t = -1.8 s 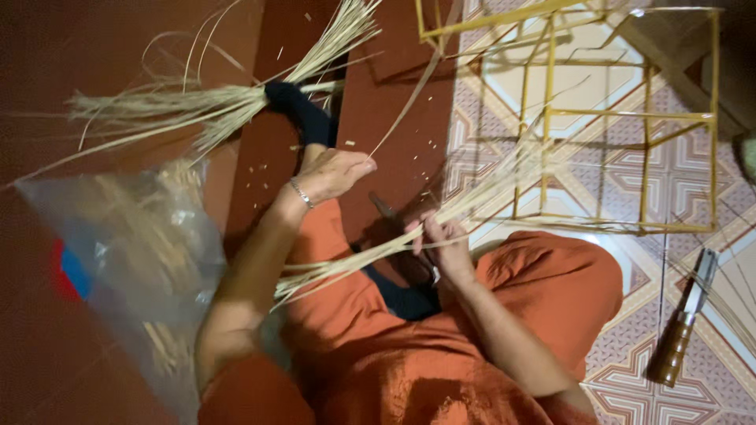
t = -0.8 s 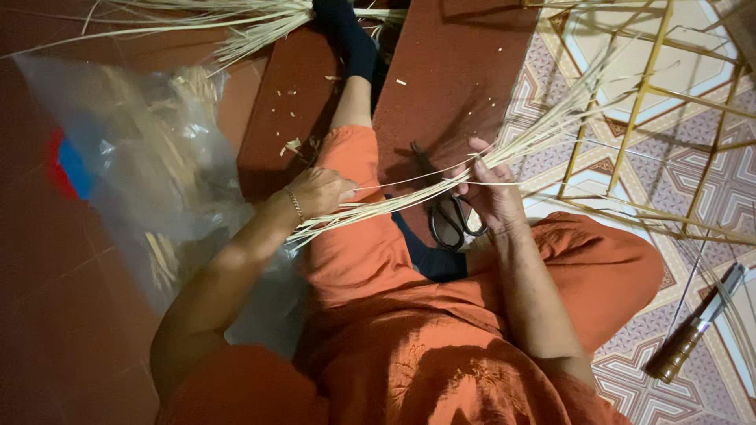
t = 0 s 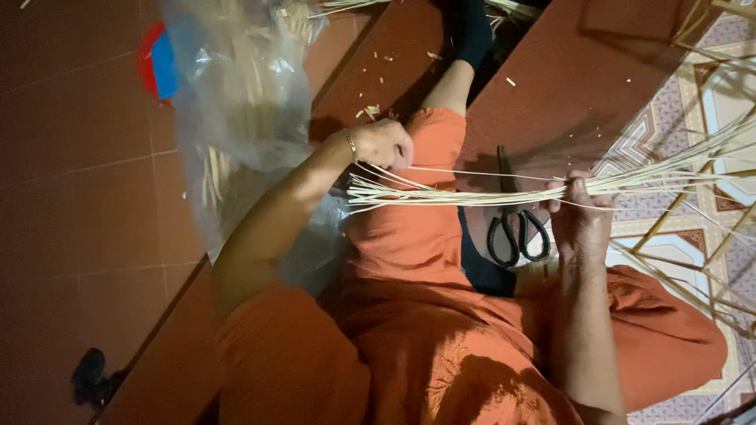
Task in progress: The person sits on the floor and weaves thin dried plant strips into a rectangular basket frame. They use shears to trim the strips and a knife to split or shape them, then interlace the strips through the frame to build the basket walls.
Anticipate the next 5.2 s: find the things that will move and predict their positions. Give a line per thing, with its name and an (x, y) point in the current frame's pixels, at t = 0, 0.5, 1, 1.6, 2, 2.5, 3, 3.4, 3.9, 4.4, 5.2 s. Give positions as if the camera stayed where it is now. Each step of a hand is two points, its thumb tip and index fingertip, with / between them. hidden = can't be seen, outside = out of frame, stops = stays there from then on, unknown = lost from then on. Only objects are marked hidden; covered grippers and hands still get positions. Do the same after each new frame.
small bundle of thin pale strips: (567, 191) (550, 204) (516, 210) (531, 204) (519, 194) (434, 196) (400, 119) (412, 126) (406, 126) (430, 99) (493, 25)
left hand: (399, 160)/(403, 162) (453, 225)/(476, 178) (453, 217)/(453, 213) (452, 211)/(451, 212) (434, 203)/(429, 212) (422, 190)/(420, 187) (379, 129)/(371, 135) (399, 133)/(394, 138) (384, 142)/(387, 142) (404, 139)/(419, 132) (438, 110)/(450, 108)
right hand: (578, 182)/(573, 176) (549, 197)/(543, 194) (525, 209)/(527, 196) (557, 203)/(554, 193) (551, 197)/(556, 186) (688, 269)/(697, 264) (708, 272)/(741, 274) (657, 194)/(664, 190) (606, 203)/(630, 180) (629, 302)/(673, 283) (690, 410)/(720, 420)

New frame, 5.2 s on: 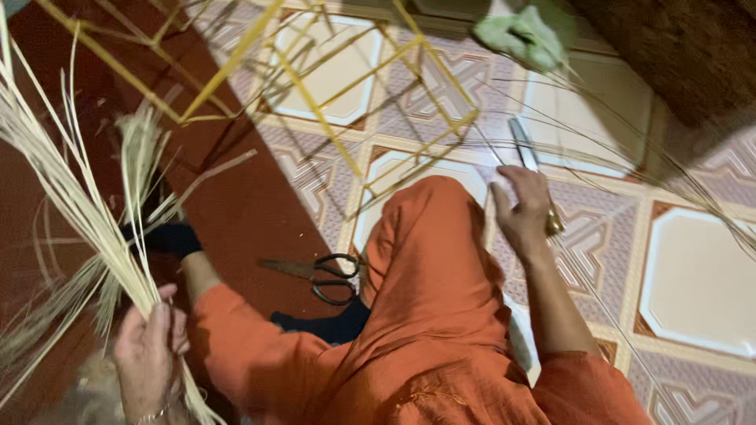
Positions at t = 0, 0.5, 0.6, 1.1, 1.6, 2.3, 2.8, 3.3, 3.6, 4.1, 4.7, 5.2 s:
small bundle of thin pale strips: (116, 254) (58, 286) (48, 286) (70, 166) (150, 60) (68, 55) outside (47, 276) (91, 324) (117, 336) (187, 247) (179, 219)
yellow wire basket frame: (360, 94) (360, 94) (360, 94) (378, 60) (366, 42) (346, 109) (293, 107) (283, 105) stops
yellow wire basket frame: (165, 41) (165, 41) (165, 41) (165, 41) outside outside stops
left hand: (163, 309)/(174, 294) (146, 318)/(159, 306) (149, 315)/(162, 303) (176, 174)/(180, 179) (207, 71)/(206, 74) (130, 77)/(136, 82) (42, 294)/(61, 276) (200, 228)/(211, 217) (151, 262)/(164, 259) (136, 308)/(154, 288) (138, 250)/(154, 238) (82, 234)/(107, 208)
right hand: (494, 187)/(500, 173) (375, 166)/(382, 131) (363, 176)/(370, 138) (386, 128)/(385, 124) (385, 130)/(380, 121) (402, 186)/(394, 175) (365, 138)/(356, 137) (299, 241)/(292, 235) (321, 231)/(326, 223) (311, 228)/(302, 224) (360, 179)/(361, 175) (398, 153)/(390, 152)

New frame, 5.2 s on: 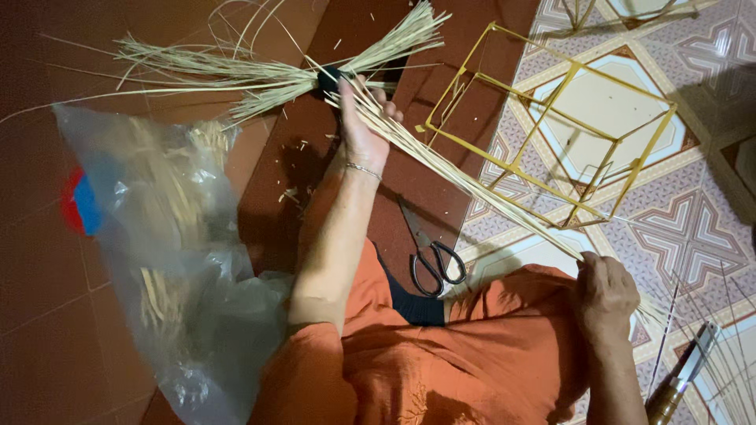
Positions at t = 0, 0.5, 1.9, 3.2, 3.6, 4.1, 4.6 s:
small bundle of thin pale strips: (472, 187) (477, 189) (698, 259) (637, 251) stops
bent thin pale strip: hidden hidden (422, 159) (415, 189) (752, 174) (744, 161) (475, 162)
left hand: (339, 84)/(366, 81) (307, 75)/(342, 62) (271, 102)/(278, 100) (272, 77)/(284, 73) (417, 146)/(418, 139) (418, 257)/(437, 249) (416, 253)/(436, 238)
right hand: (584, 263)/(582, 257) (592, 268)/(590, 261) (665, 326)/(650, 325) (492, 227)/(493, 221) (650, 240)/(636, 229) (641, 232)/(632, 221) (476, 255)/(489, 240)

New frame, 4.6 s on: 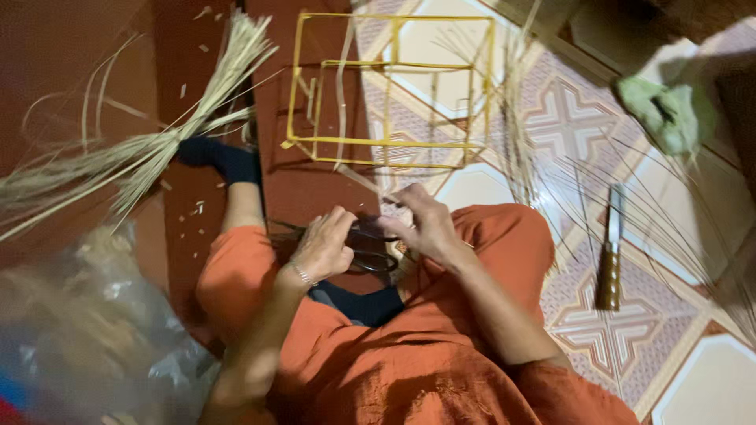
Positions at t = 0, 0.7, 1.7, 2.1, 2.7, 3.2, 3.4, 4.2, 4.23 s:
yellow wire basket frame: (390, 92) (390, 92) (398, 91) (367, 104) (322, 129) stops
black-handled shears: (348, 246) (648, 235) (606, 225) hidden hidden hidden hidden hidden hidden
clear plastic bag of strips: (94, 336) (94, 336) (94, 336) (94, 336) (94, 336) outside (128, 417) outside outside
bent thin pale strip: (341, 142) outside hidden hidden hidden hidden hidden hidden hidden
left hand: (343, 246)/(353, 223) (424, 196)/(433, 160) (309, 135)/(300, 132) (316, 170)/(310, 174) (242, 297)/(224, 302) (287, 345)/(268, 351) (282, 351)/(272, 353) (122, 379)/(142, 382) (128, 376)/(151, 381)
right hand: (386, 222)/(391, 202) (733, 298)/(693, 284) (678, 206)/(662, 200) (431, 99)/(425, 100) (405, 95)/(398, 80) (409, 87)/(401, 79) (411, 87)/(401, 72) (289, 250)/(263, 212) (276, 280)/(241, 232)

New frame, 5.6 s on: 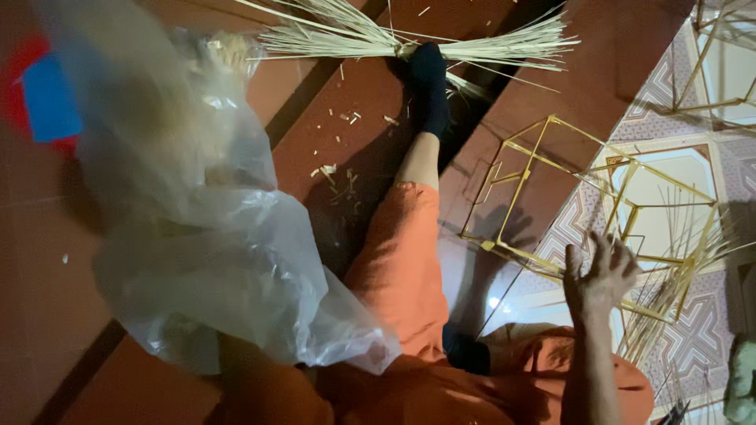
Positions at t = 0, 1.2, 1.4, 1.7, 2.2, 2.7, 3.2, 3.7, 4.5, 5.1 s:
clear plastic bag of strips: (195, 201) (207, 205) (207, 209) (205, 215) (192, 242) (261, 265) stops
bent thin pale strip: hidden (589, 162) (590, 165) (589, 160) (581, 161) (594, 173) (582, 185) stops
wide flat tan strip: hidden hidden hidden hidden hidden (462, 299) (574, 289) (593, 268) (570, 249) (570, 239)
left hand: (158, 193)/(157, 203) (275, 263)/(271, 271) (274, 293)/(269, 301) (266, 329)/(260, 337) (313, 366)/(300, 374) (592, 249)/(583, 242) (453, 285)/(454, 289) (497, 287)/(502, 278) (534, 275)/(533, 271) (524, 270)/(520, 267)
right hand: (572, 246)/(592, 235) (548, 216)/(553, 211) (553, 218)/(556, 213) (553, 218)/(556, 212) (539, 211)/(551, 205) (544, 273)/(527, 256) (689, 298)/(678, 293) (567, 291)/(569, 280) (554, 285)/(571, 267) (540, 288)/(557, 277)

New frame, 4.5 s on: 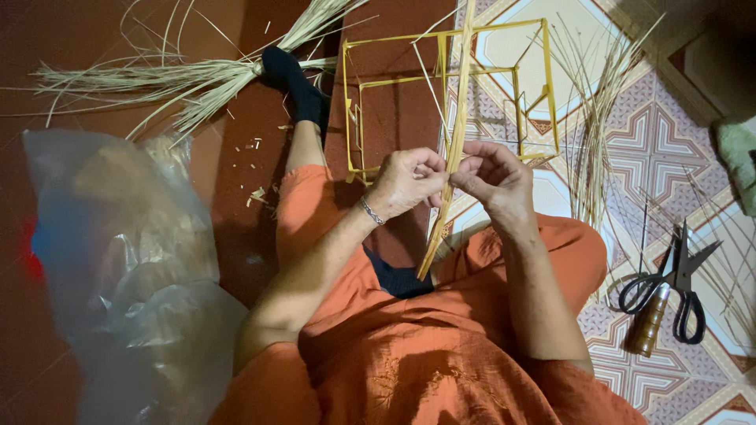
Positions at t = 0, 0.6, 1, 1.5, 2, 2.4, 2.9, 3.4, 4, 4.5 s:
wide flat tan strip: (456, 136) (451, 127) (444, 125) (509, 118) (521, 115) (540, 135) (520, 171) (466, 176) (482, 164) (489, 156)
left hand: (444, 178)/(444, 175) (436, 179)/(431, 178) (429, 170)/(431, 175) (425, 197)/(424, 196) (428, 200)/(429, 200) (399, 215)/(402, 216) (369, 243)/(373, 243) (352, 231)/(357, 230) (457, 213)/(457, 209) (458, 218)/(461, 220)
right hand: (458, 176)/(465, 150) (449, 186)/(457, 167) (457, 174)/(468, 153) (462, 163)/(489, 137) (481, 150)/(528, 105) (572, 110)/(632, 74) (694, 72)/(749, 49) outside (482, 170)/(470, 171) (476, 168)/(470, 173)

